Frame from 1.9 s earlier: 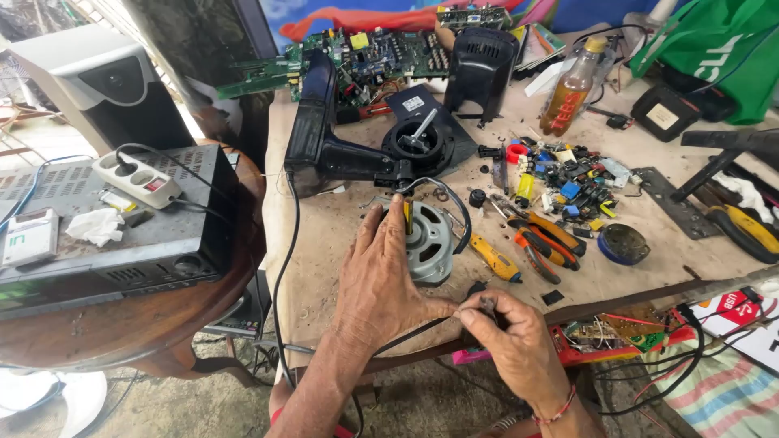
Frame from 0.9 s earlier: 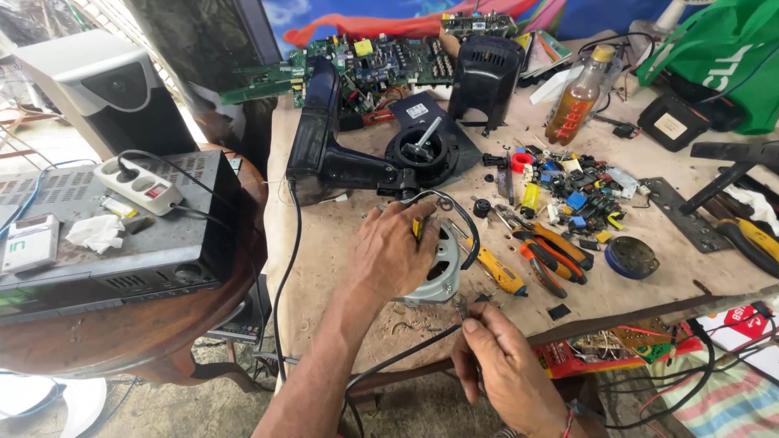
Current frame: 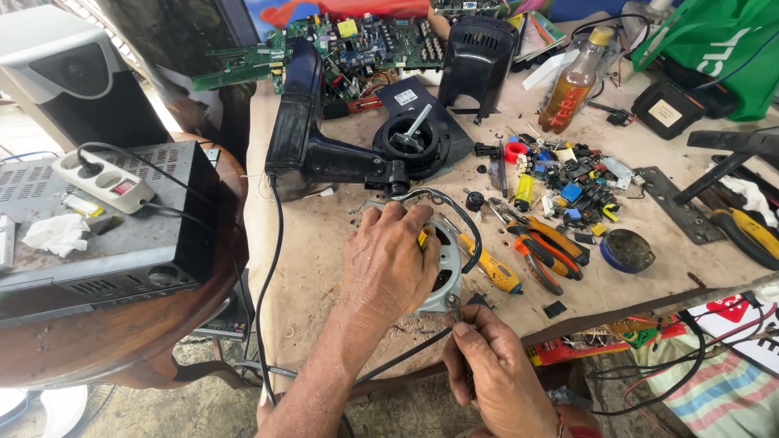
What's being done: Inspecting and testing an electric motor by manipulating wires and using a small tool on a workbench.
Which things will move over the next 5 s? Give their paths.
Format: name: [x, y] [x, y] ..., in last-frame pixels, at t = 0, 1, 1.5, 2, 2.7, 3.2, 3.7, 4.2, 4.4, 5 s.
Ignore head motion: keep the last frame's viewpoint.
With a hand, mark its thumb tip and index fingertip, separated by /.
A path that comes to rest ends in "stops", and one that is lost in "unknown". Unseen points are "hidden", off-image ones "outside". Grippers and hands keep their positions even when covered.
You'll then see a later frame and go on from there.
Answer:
grey electric fan motor: [430, 266] [419, 268] [423, 269] [427, 276] [422, 278] [417, 304] [420, 304] [451, 313] [447, 316] [446, 320]
small metal wrench: [461, 336] [490, 317] [452, 335] [455, 345] [503, 295] [475, 271] [478, 288] [497, 312] [512, 278] [502, 317]
left hand: [424, 237]/[424, 213] [417, 230]/[427, 223] [417, 238]/[422, 220] [421, 243]/[429, 228] [419, 250]/[434, 225] [420, 292]/[423, 241] [418, 299]/[433, 248] [455, 315]/[479, 287] [444, 304]/[477, 278] [439, 313]/[470, 272]
right hand: [459, 325]/[447, 327] [502, 319]/[481, 328] [451, 333]/[438, 338] [452, 347]/[434, 351] [513, 305]/[497, 303] [484, 277]/[477, 279] [482, 295]/[477, 299] [526, 320]/[537, 316] [526, 281]/[529, 282] [500, 327]/[500, 326]

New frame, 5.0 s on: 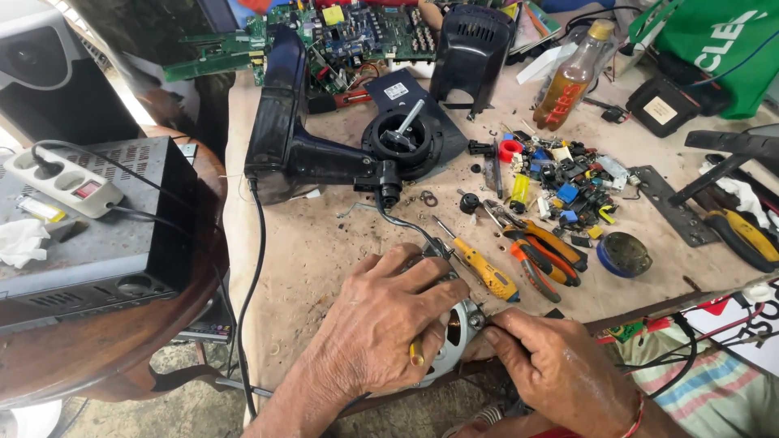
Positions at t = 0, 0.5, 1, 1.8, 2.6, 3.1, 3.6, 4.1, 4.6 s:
grey electric fan motor: [436, 336] [426, 330] [383, 295] [380, 290] [381, 290] [376, 281] [375, 286] [355, 289] [364, 292]
small metal wrench: [494, 327] [481, 260] [450, 352] [413, 357] [426, 341] [424, 348] [423, 341] [425, 304] [396, 392]
left hand: [429, 329]/[462, 284] [418, 314]/[447, 276] [400, 247]/[345, 271] [385, 258]/[362, 239] [382, 259]/[366, 245] [377, 252]/[353, 235] [379, 261]/[355, 238] [357, 246]/[334, 239] [374, 256]/[322, 245]
right hand: [492, 338]/[493, 337] [492, 264]/[513, 267] [457, 369]/[440, 364] [413, 356]/[401, 352] [427, 357]/[411, 364] [425, 352]/[406, 354] [426, 358]/[405, 362] [433, 309]/[424, 322] [401, 413]/[386, 402]

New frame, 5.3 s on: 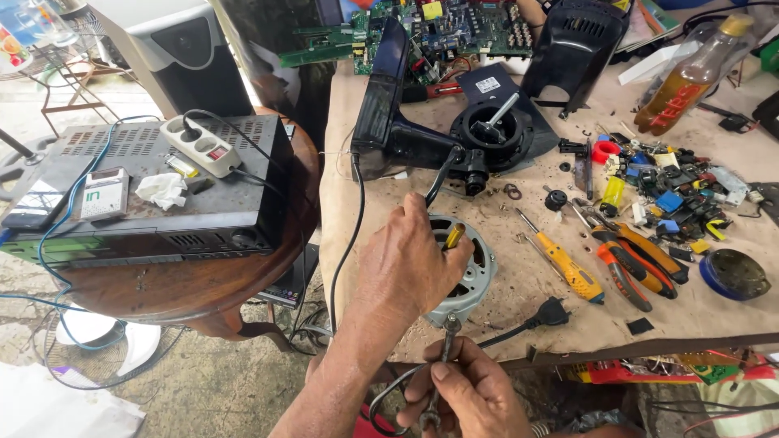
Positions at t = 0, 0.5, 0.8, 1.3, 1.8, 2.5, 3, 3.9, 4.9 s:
grey electric fan motor: [454, 270] [451, 268] [452, 269] [446, 277] [454, 271] [457, 280] [460, 277] [451, 285] [482, 287]
small metal wrench: [442, 367] [419, 353] [423, 356] [465, 345] [452, 362] [511, 358] [452, 369] [548, 339] [502, 356]
left hand: [461, 234]/[422, 225] [457, 232]/[415, 228] [453, 242]/[417, 229] [443, 249]/[420, 237] [458, 247]/[421, 227] [457, 260]/[436, 239] [462, 255]/[430, 240] [460, 274]/[466, 215] [480, 263]/[495, 225]
right hand: [441, 367]/[427, 355] [430, 351]/[416, 327] [433, 347]/[407, 346] [477, 355]/[458, 377] [449, 368]/[431, 360] [539, 406]/[517, 375] [449, 391]/[432, 375] [553, 349]/[527, 348] [498, 374]/[479, 369]

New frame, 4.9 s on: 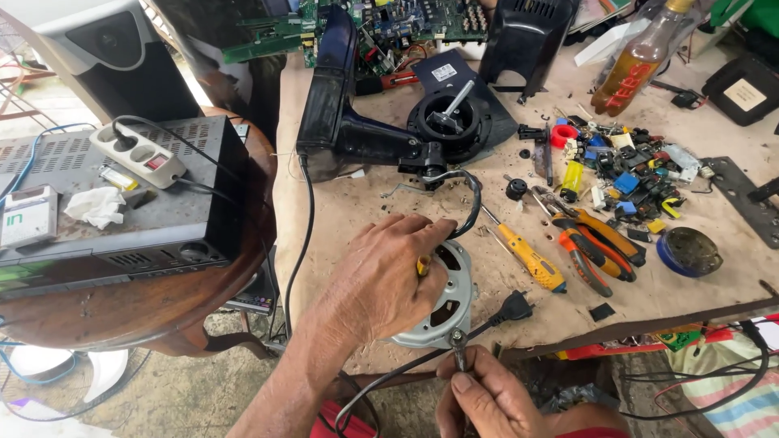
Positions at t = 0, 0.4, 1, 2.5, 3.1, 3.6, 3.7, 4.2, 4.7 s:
grey electric fan motor: [432, 296] [429, 302] [437, 299] [444, 288] [419, 280] [427, 274] [423, 273] [460, 278] [512, 293]
small metal wrench: [461, 363] [509, 343] [493, 386] [574, 260] [554, 260] [556, 276] stops
left hand: [428, 271]/[443, 228] [426, 280]/[446, 239] [431, 271]/[458, 227] [453, 260]/[459, 229] [457, 359]/[355, 253] [454, 328]/[367, 234] [468, 326]/[371, 232] [443, 313]/[428, 249] [522, 310]/[540, 253]
right hand: [458, 381]/[440, 376] [539, 339]/[539, 365] [507, 429]/[481, 411] [586, 284]/[587, 260] [586, 285]/[586, 260] [436, 310]/[449, 238] [444, 299]/[450, 236] [499, 256]/[480, 229] [595, 265]/[587, 238]

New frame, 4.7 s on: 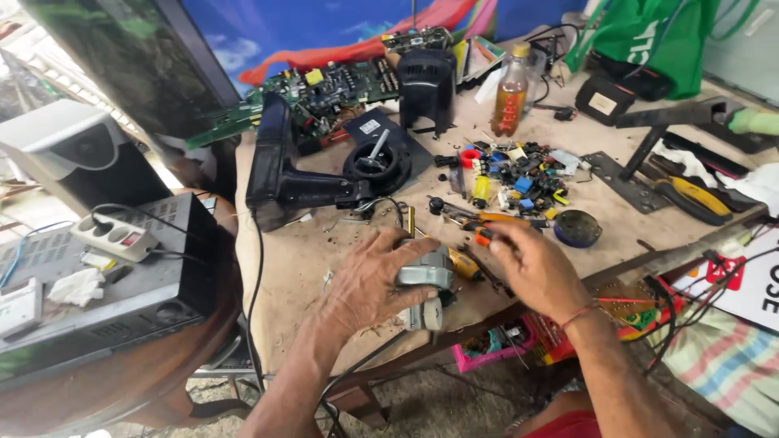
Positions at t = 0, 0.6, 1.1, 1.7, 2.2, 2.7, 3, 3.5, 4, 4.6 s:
grey electric fan motor: [424, 277] [386, 273] [398, 275] [403, 274] [406, 276] [405, 274] [407, 273] [391, 283] stops
yellow screwdriver: [463, 263] [456, 243] [466, 336] [465, 335] [469, 345] [469, 334] [460, 336] [467, 326] [486, 317] [472, 325]
left hand: [434, 289]/[438, 243] [401, 280]/[367, 239] [428, 281]/[399, 241] [434, 296]/[409, 244] [425, 292]/[417, 243] [418, 287]/[410, 245] [418, 283]/[411, 243] [393, 237]/[402, 245] [395, 242]/[407, 246] [400, 243]/[407, 242]
right hand: [493, 248]/[486, 229] [473, 261]/[478, 239] [495, 373]/[488, 342] [486, 372]/[481, 342] [498, 359]/[465, 336] [496, 349]/[490, 316] [486, 350]/[468, 345] [477, 352]/[490, 337] [486, 355]/[495, 331] [484, 349]/[486, 333]

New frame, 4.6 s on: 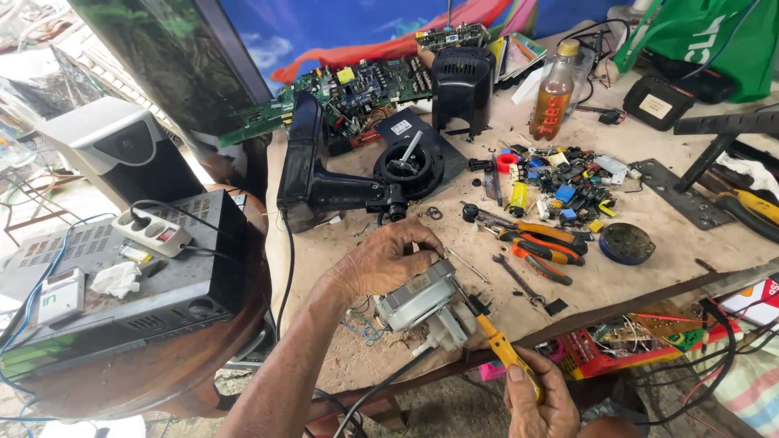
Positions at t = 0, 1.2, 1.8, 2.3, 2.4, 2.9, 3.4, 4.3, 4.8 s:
right hand: [515, 374]/[517, 356] [560, 372]/[528, 345] [530, 375]/[547, 346] [557, 365]/[539, 338] [540, 368]/[535, 340] [555, 372]/[543, 334] [522, 380]/[558, 342] [552, 375]/[555, 343] [543, 367]/[548, 337]

